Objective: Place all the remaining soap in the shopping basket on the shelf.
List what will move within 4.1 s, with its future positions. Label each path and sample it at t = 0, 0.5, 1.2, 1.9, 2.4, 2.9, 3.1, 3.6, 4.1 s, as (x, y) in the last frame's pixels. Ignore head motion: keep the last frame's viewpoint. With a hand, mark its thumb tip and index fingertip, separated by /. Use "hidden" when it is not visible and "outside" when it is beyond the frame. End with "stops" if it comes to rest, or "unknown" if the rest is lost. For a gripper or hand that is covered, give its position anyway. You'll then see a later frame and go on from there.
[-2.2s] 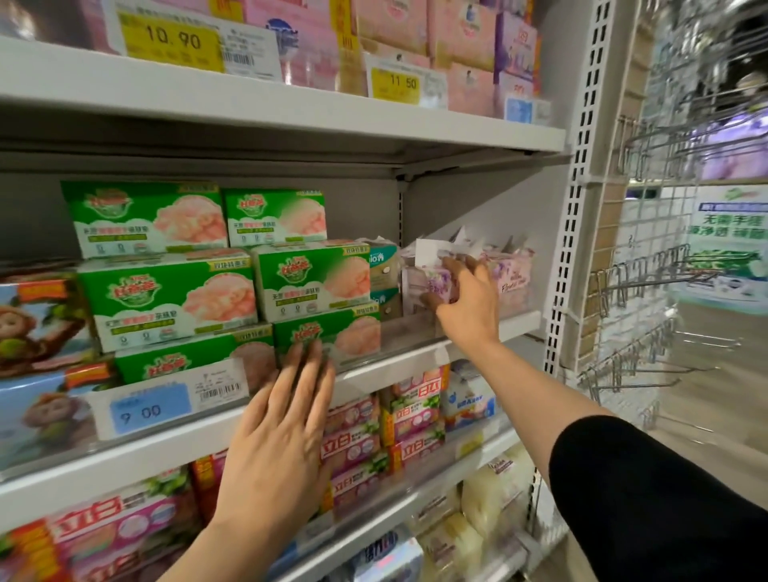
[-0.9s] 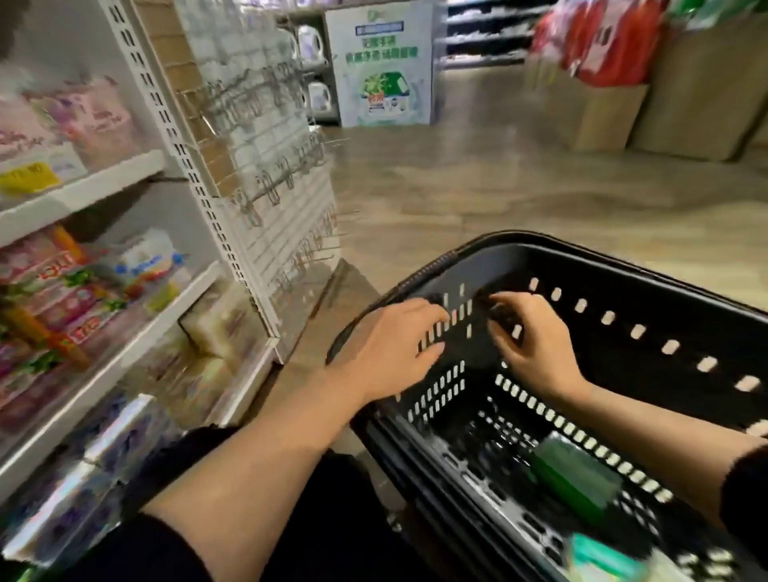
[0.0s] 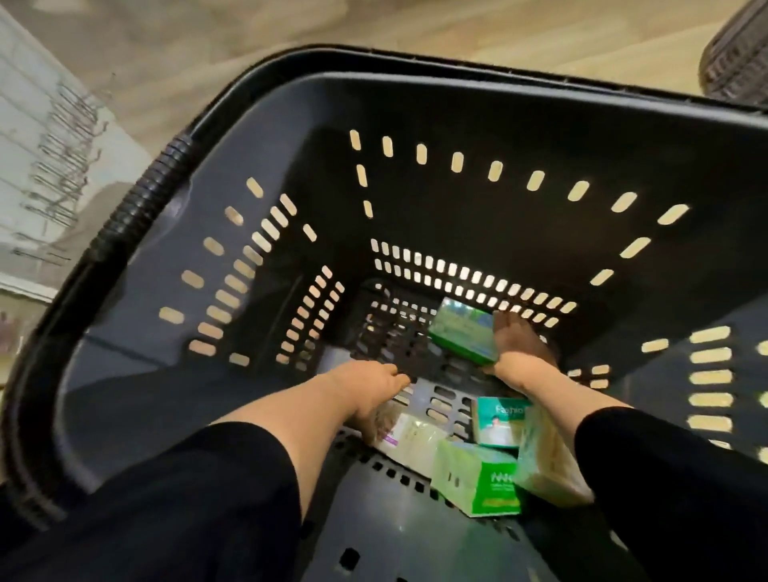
green soap box: (466, 331) (405, 293) (445, 321) (437, 321) (430, 310) (172, 191) hidden hidden hidden
teal-wrapped Fashion soap bar: (550, 462) (550, 462) (579, 472) (565, 534) (540, 454) (451, 238) (167, 162) hidden hidden
left hand: (374, 440)/(407, 374) (398, 329)/(389, 313) (448, 310)/(440, 312) (439, 297)/(428, 294) (430, 278)/(420, 282) (213, 102)/(239, 135) unknown
right hand: (480, 369)/(495, 325) (437, 291)/(424, 294) (566, 442)/(561, 418) (528, 497)/(548, 488) (527, 401)/(512, 381) (516, 186)/(456, 172) (379, 183)/(391, 58) unknown

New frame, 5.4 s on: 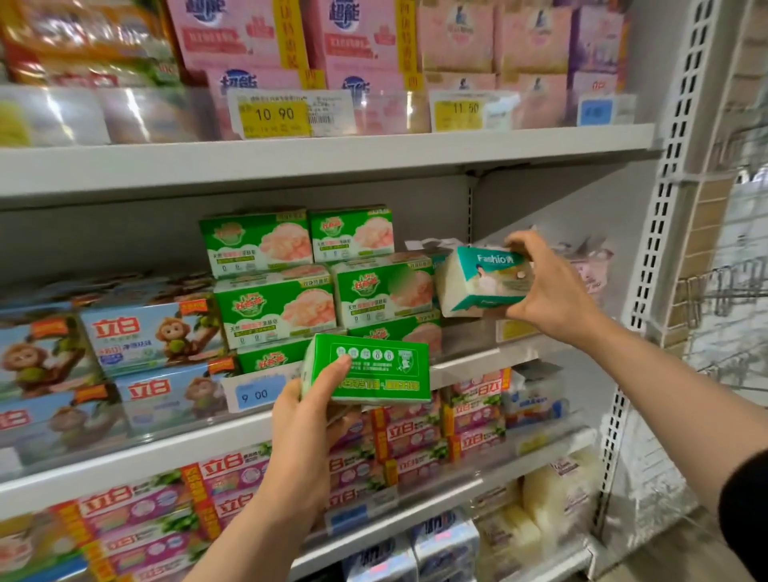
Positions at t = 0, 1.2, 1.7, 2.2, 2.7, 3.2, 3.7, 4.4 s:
green soap box: (367, 370) (371, 376) (370, 377) (355, 370) stops
teal-wrapped Fashion soap bar: (484, 280) (479, 264) (476, 282) (462, 286) (458, 290) (462, 287) (467, 278) (465, 287)
left hand: (347, 360)/(343, 366) (352, 367)/(349, 370) (352, 368)/(350, 370) (334, 363)/(339, 364) (327, 362)/(332, 362) stops
right hand: (492, 315)/(498, 258) (482, 296)/(487, 235) (494, 294)/(476, 251) (468, 309)/(459, 256) (469, 306)/(453, 258) (474, 310)/(465, 268) (478, 306)/(470, 258) (485, 301)/(478, 271)

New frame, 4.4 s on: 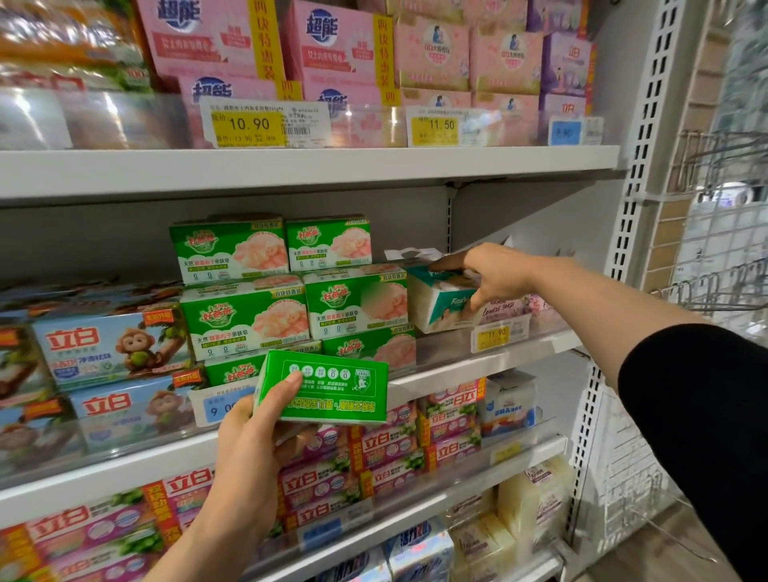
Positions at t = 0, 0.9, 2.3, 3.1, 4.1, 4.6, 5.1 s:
green soap box: (324, 386) (324, 387) (327, 391) (320, 418) (85, 451) (246, 290) (233, 255)
teal-wrapped Fashion soap bar: (442, 299) (444, 306) (432, 309) (448, 335) stops
left hand: (300, 380)/(311, 383) (299, 380)/(304, 383) (304, 384)/(313, 385) (314, 461)/(291, 391) outside/(114, 451) (117, 378)/(133, 374) (173, 466)/(180, 409)
right hand: (461, 313)/(454, 283) (438, 337)/(437, 288) (438, 318)/(436, 297) (424, 335)/(436, 324) (114, 542)/(131, 458) (237, 342)/(276, 258) (276, 270)/(275, 240)

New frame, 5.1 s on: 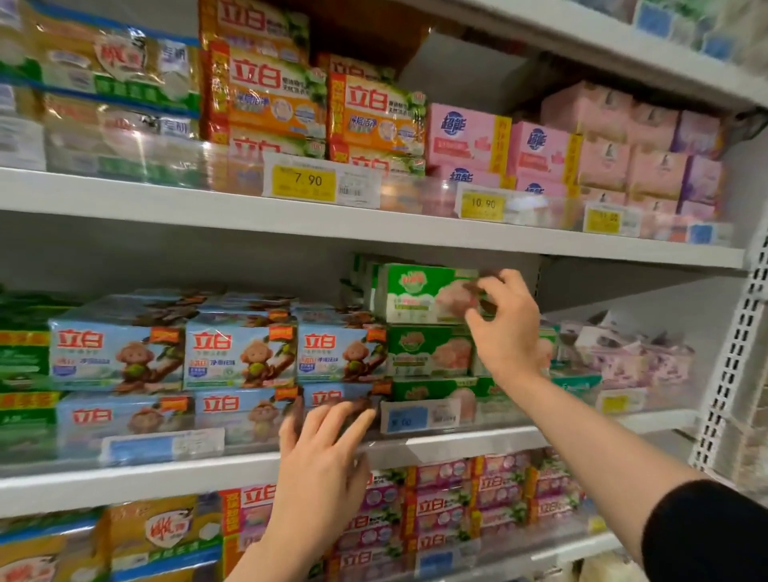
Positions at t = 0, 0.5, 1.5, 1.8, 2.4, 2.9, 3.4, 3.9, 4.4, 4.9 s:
right hand: (465, 312)/(469, 288) (428, 316)/(459, 312) unknown

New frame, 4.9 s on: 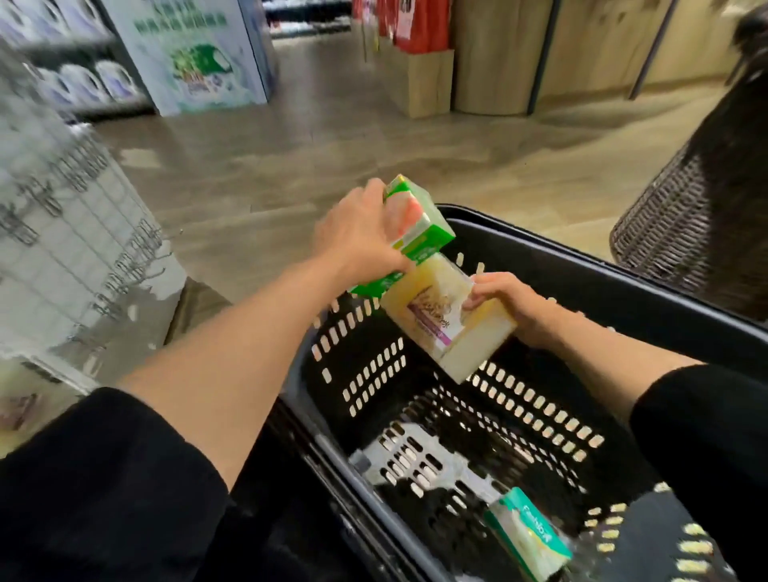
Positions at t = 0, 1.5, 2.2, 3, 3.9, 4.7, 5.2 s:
green soap box: (406, 234) outside outside outside hidden hidden hidden
pale yellow soap with purple label: (448, 316) outside outside outside outside stops
left hand: (416, 267)/(387, 212) outside outside outside unknown
right hand: (466, 317)/(459, 311) outside outside outside outside outside outside

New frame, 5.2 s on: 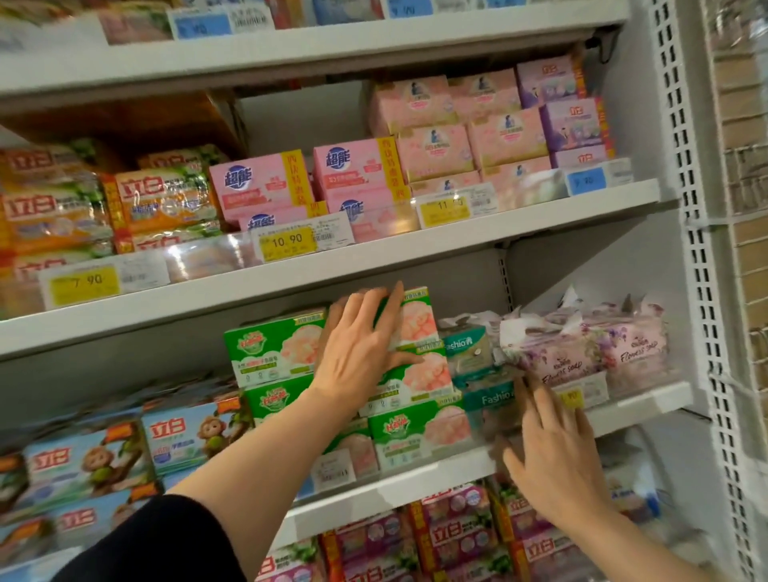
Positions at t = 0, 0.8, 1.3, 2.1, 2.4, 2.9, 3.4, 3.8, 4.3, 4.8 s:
teal-wrapped Fashion soap bar: hidden hidden hidden hidden hidden hidden outside (517, 409) (479, 356) (485, 363)
left hand: (422, 350)/(390, 286) (651, 547)/(624, 457) unknown
right hand: (509, 484)/(532, 432) (752, 555)/(735, 449) unknown

